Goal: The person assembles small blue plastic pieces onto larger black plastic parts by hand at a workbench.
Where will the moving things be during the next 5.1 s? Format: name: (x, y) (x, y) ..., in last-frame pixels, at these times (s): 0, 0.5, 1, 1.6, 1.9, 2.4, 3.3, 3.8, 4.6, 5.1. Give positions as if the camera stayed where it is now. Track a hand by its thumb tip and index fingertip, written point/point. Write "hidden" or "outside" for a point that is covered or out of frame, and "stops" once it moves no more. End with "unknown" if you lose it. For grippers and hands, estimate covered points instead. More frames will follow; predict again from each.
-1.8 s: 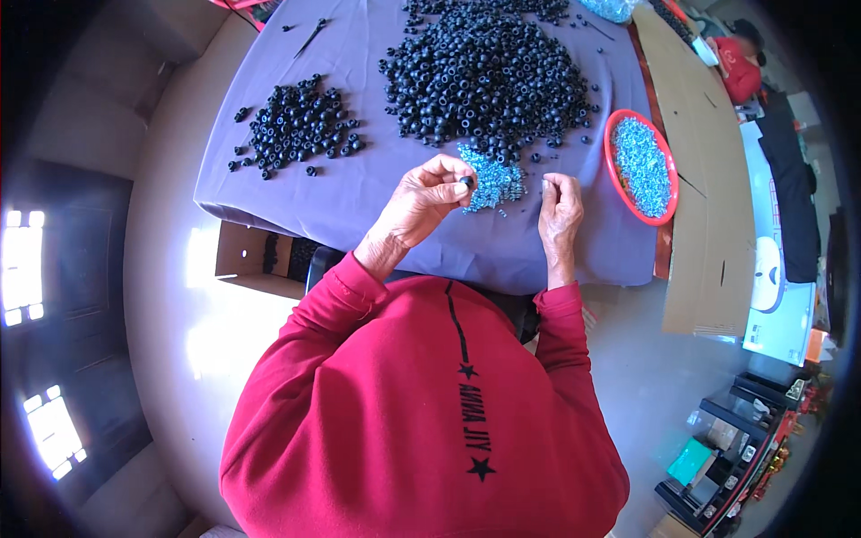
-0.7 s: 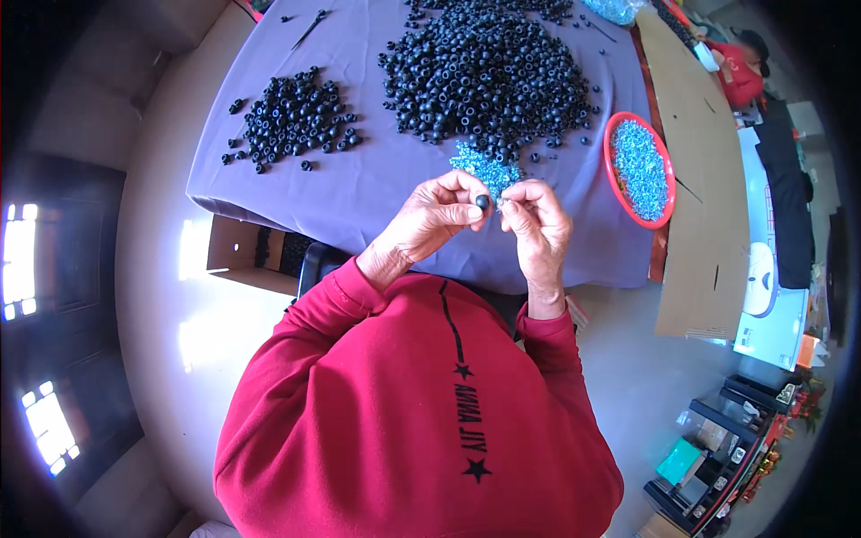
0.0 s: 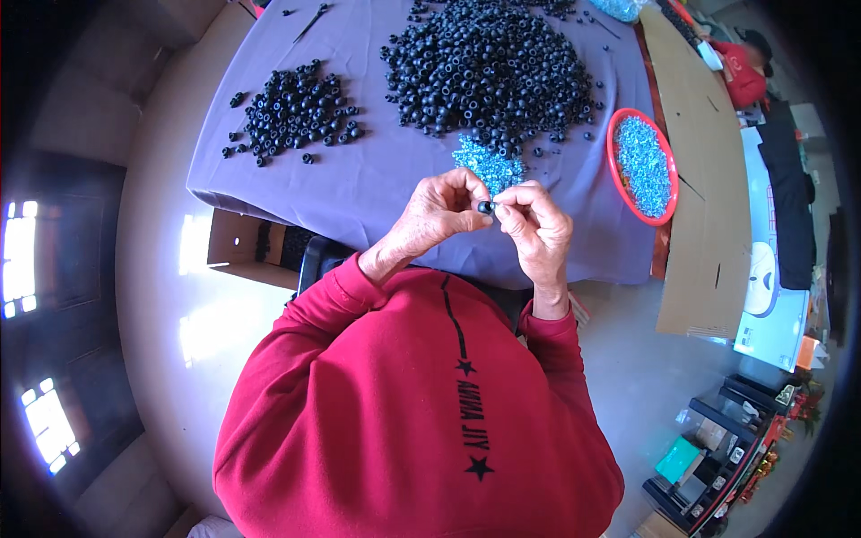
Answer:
round black plastic part: (484, 207) (487, 207) (487, 199) (507, 206) (500, 216) (483, 200) (454, 194) (457, 191) (482, 191) (478, 194)
small black plastic cap: hidden hidden hidden hidden hidden hidden hidden (553, 135) (501, 190) hidden
left hand: (487, 225)/(485, 203) (489, 221)/(487, 203) (485, 209)/(480, 199) (502, 222)/(500, 202) (493, 226)/(494, 213) (474, 203)/(478, 202) (448, 197)/(453, 196) (450, 193)/(456, 192) (481, 196)/(483, 186) (485, 201)/(484, 189)
right hand: (500, 207)/(502, 202) (511, 210)/(516, 202) (555, 184)/(556, 183) (516, 209)/(518, 203) (509, 220)/(512, 213) (554, 175)/(556, 166) (542, 131)/(547, 126) (557, 138)/(559, 136) (510, 188)/(510, 186) (496, 191)/(502, 190)

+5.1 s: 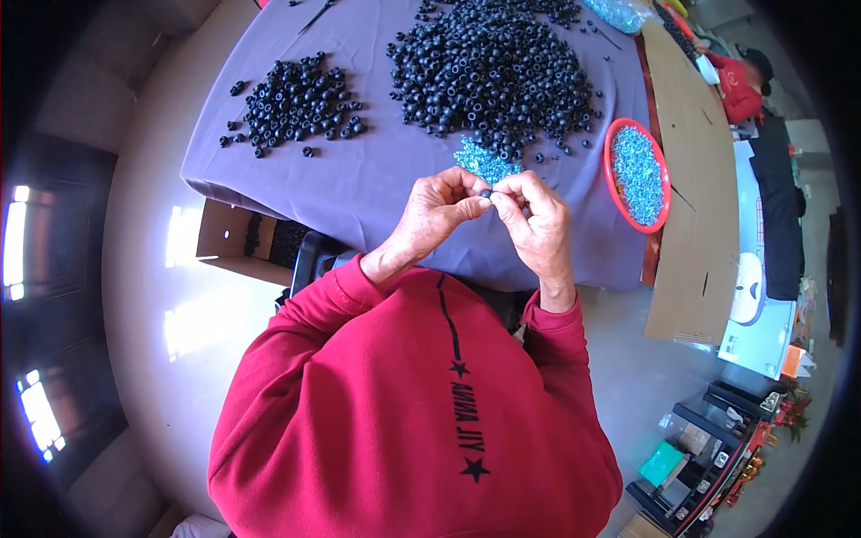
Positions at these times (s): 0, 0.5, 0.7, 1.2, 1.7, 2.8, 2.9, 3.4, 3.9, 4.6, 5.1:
round black plastic part: (486, 195) (490, 195) (488, 198) (482, 217) hidden (361, 155) stops
round black plastic part: hidden hidden hidden hidden hidden hidden hidden (519, 179) (510, 202) (510, 204) (504, 214)
small blue plastic piece: hidden hidden hidden hidden hidden hidden hidden (555, 188) (518, 200) (526, 208) hidden
left hand: (487, 203)/(486, 191) (482, 200)/(486, 197) (481, 198)/(483, 197) (470, 215)/(475, 216) (461, 201)/(464, 203) (530, 162)/(534, 154) (528, 162)/(533, 154) (518, 193)/(516, 176) (509, 219)/(506, 195) (509, 217)/(511, 198) (508, 227)/(504, 208)
right hand: (499, 193)/(504, 193) (498, 202)/(499, 188) (485, 214)/(497, 187) (474, 221)/(486, 213) (480, 211)/(492, 197) (553, 187)/(556, 189) (553, 187)/(557, 189) (556, 191)/(559, 190) (522, 207)/(530, 200) (528, 213)/(536, 207) (515, 222)/(524, 215)

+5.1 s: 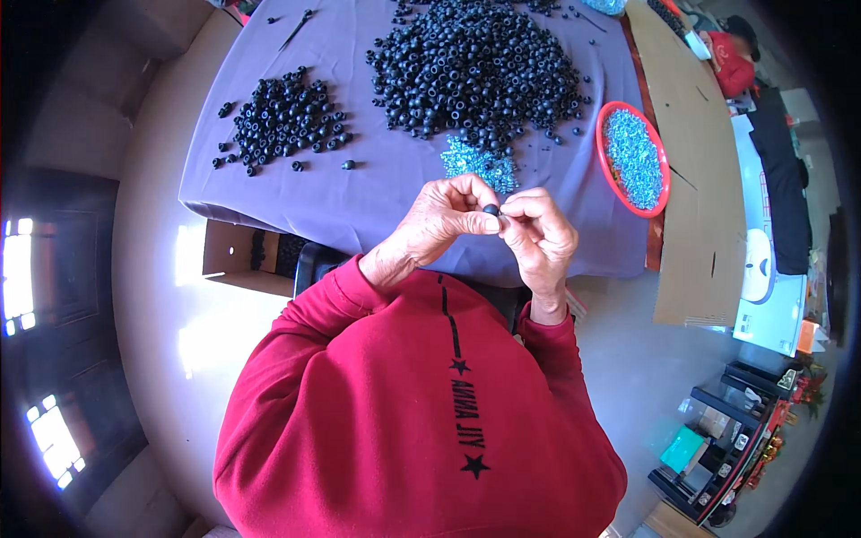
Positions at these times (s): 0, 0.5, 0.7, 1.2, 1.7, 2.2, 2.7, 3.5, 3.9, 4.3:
round black plastic part: (491, 211) (472, 213) (459, 198) (440, 187) (439, 184) (466, 193) (466, 199) (470, 196) (474, 207) hidden
small black plastic cap: hidden hidden hidden hidden (534, 135) (484, 193) hidden hidden hidden hidden
left hand: (496, 225)/(492, 205) (468, 217)/(472, 216) (454, 200)/(457, 201) (434, 191)/(439, 192) (437, 187)/(441, 187) (465, 197)/(474, 190) (468, 202)/(474, 198) (471, 201)/(473, 195) (466, 211)/(469, 206) (456, 215)/(457, 215)
right hand: (504, 218)/(511, 210) (487, 236)/(484, 219) (506, 204)/(504, 192) (548, 137)/(548, 131) (533, 139)/(534, 134) (488, 200)/(488, 189) (483, 203)/(485, 195) (485, 204)/(487, 192) (470, 215)/(484, 202) (460, 219)/(472, 214)

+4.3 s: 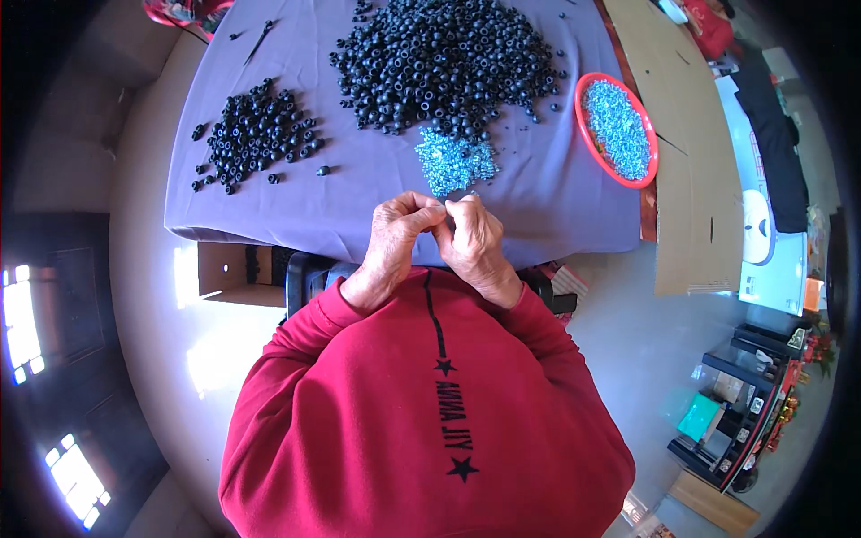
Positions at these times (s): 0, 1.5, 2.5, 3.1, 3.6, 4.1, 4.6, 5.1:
round black plastic part: hidden hidden (477, 166) (471, 167) (469, 167) (473, 179) (449, 182) (365, 140)
small blue plastic piece: hidden hidden hidden (514, 166) (490, 168) hidden hidden hidden
left hand: (436, 208)/(438, 208) (410, 155)/(409, 141) (470, 165)/(480, 158) (461, 160)/(474, 159) (461, 165)/(473, 158) (464, 180)/(473, 171) (442, 185)/(447, 178) (358, 144)/(362, 145)
right hand: (441, 211)/(452, 205) (513, 168)/(516, 160) (521, 167)/(519, 157) (520, 164)/(522, 160) (500, 170)/(506, 164) (486, 185)/(493, 178) (496, 185)/(497, 177) (520, 130)/(520, 124)

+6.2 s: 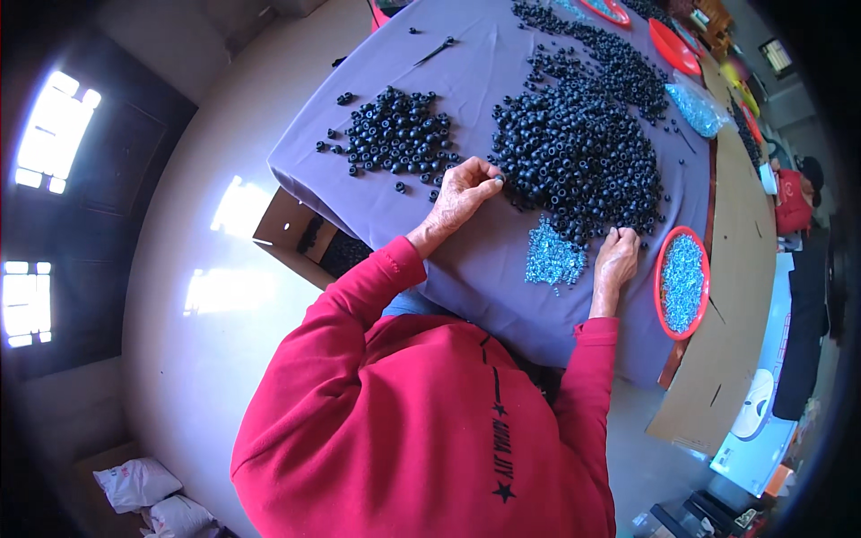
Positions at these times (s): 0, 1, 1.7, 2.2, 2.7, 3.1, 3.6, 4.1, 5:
round black plastic part: (499, 179) hidden hidden hidden hidden (560, 220) (557, 248) (567, 276) (564, 281)
small black plastic cap: hidden hidden hidden hidden (627, 249) (595, 252) (587, 258) (578, 282) (569, 286)
small pile of black plastic parts: (393, 134) (391, 133) (380, 123) stops
left hand: (498, 183)/(496, 179) (481, 148)/(479, 136) (466, 124)/(463, 114) (463, 117)/(463, 106) (471, 118)/(468, 110) (550, 214)/(564, 213) (550, 246)/(554, 251) (561, 274)/(566, 273) (558, 281)/(562, 277)
right hand: (614, 229)/(621, 232) (616, 237)/(619, 241) (616, 237)/(620, 240) (636, 244)/(640, 241) (624, 253)/(625, 253) (599, 259)/(604, 251) (590, 265)/(590, 259) (582, 287)/(585, 281) (576, 291)/(579, 286)

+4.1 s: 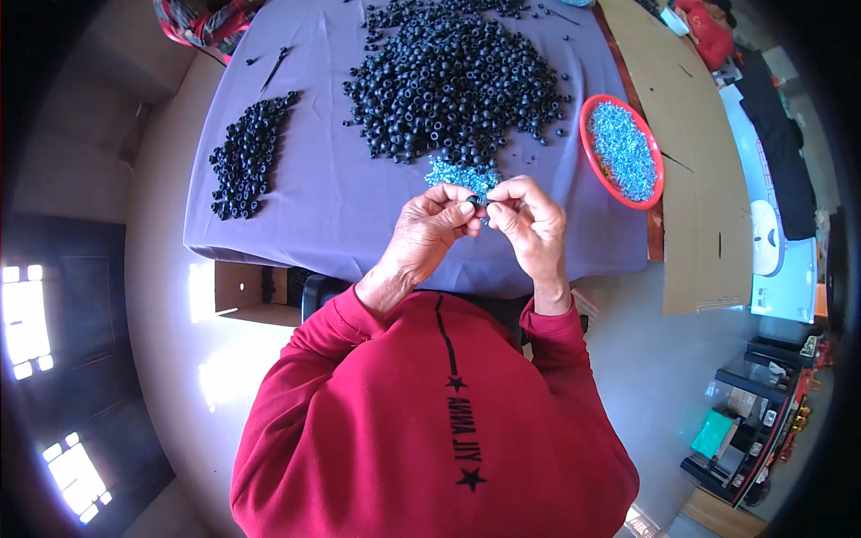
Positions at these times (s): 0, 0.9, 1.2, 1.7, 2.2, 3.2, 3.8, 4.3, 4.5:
round black plastic part: (474, 202) (470, 209) (469, 208) (471, 212) (472, 211) (472, 228) (456, 226) hidden hidden
left hand: (466, 203)/(472, 199) (464, 212)/(468, 205) (463, 212)/(466, 205) (470, 221)/(470, 209) (471, 221)/(470, 207) (464, 229)/(466, 228) (447, 225)/(451, 224) (284, 152)/(286, 145) (308, 126)/(312, 115)
right hand: (492, 205)/(494, 197) (486, 213)/(486, 205) (491, 207)/(491, 199) (485, 213)/(488, 204) (487, 214)/(492, 207) (470, 230)/(479, 228) (451, 233)/(463, 224) (491, 225)/(501, 214) (495, 227)/(502, 218)

